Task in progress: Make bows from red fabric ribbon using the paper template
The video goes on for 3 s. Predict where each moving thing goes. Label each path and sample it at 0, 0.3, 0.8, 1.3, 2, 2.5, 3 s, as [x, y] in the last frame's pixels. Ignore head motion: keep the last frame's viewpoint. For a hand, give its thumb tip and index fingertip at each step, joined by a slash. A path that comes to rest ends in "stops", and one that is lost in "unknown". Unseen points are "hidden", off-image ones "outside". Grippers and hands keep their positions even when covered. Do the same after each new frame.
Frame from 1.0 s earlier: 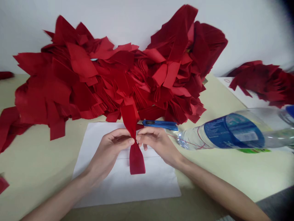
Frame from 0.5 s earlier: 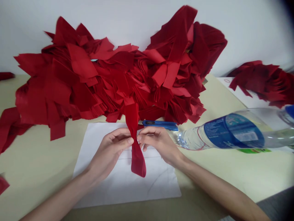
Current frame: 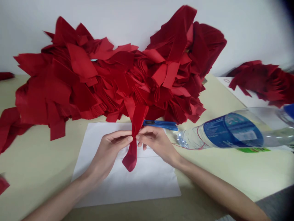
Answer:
red ribbon bow with pinched center: [135, 138] [134, 140] [136, 141] [137, 143] [133, 148] [137, 133] [133, 129]
left hand: [135, 136]/[136, 131] [136, 138]/[139, 134] [136, 140]/[140, 135] [139, 145]/[140, 148] [135, 149]/[143, 146] [119, 139]/[125, 135] [104, 129]/[109, 123]
right hand: [137, 137]/[137, 138] [135, 138]/[136, 140] [135, 140]/[139, 143] [135, 144]/[141, 139] [145, 127]/[142, 124] [158, 122]/[170, 128] [159, 121]/[163, 126]

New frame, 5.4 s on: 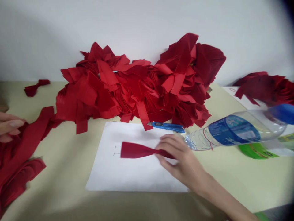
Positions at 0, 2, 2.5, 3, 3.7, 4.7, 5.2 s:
red ribbon bow with pinched center: [155, 151] [284, 165] [284, 165] hidden hidden hidden hidden
long red fabric ribbon strip: hidden [151, 166] [156, 154] [164, 155] [151, 156] [126, 135] [128, 136]
right hand: [155, 154]/[152, 153] [196, 165]/[193, 165] unknown

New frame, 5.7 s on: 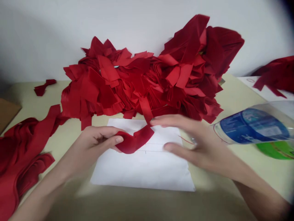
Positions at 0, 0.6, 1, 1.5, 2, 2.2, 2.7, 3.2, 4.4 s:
long red fabric ribbon strip: [133, 142] [146, 139] [151, 140] [147, 143] [150, 142] [150, 142] [142, 143] [135, 143] [151, 154]
left hand: [120, 137]/[122, 142] [117, 124]/[118, 129] [121, 128]/[119, 133] [117, 138]/[115, 138] [122, 141]/[120, 144] [122, 142]/[120, 144] [118, 141]/[116, 142] [121, 142]/[117, 146] [111, 138]/[111, 146]

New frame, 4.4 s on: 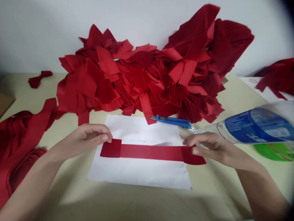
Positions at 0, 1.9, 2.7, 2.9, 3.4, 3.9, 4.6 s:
long red fabric ribbon strip: [151, 152] [146, 150] [146, 147] [150, 148] [151, 148] [147, 148] [147, 148]

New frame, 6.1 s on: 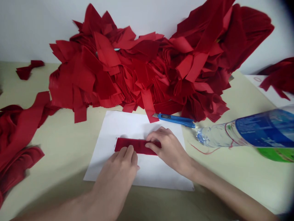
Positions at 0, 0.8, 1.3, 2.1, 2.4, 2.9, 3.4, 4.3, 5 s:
left hand: [130, 161]/[132, 159] [129, 163]/[133, 157] [127, 160]/[139, 149] stops
right hand: [148, 143]/[148, 144] [150, 143]/[150, 144] [170, 132]/[167, 130] [178, 151]/[175, 149] [178, 151]/[175, 150] stops

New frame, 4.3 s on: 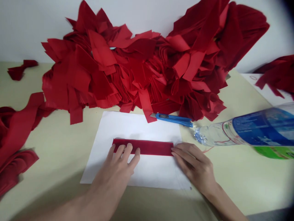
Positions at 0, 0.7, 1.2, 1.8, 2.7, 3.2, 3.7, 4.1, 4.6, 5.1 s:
left hand: [127, 165]/[137, 150] [127, 167]/[137, 150] [140, 149]/[140, 152] [137, 140]/[139, 145] [140, 136]/[140, 145] [141, 159]/[139, 160] [138, 151]/[141, 156] [132, 153]/[138, 156] [136, 148]/[137, 154] [136, 146]/[136, 153]
right hand: [176, 154]/[171, 151] [176, 153]/[173, 150] [149, 154]/[145, 155] [149, 150]/[146, 150] [154, 148]/[152, 142] [156, 165]/[155, 152] [147, 155]/[145, 156] [144, 159]/[145, 154] [145, 150]/[144, 154] [144, 150]/[143, 152]

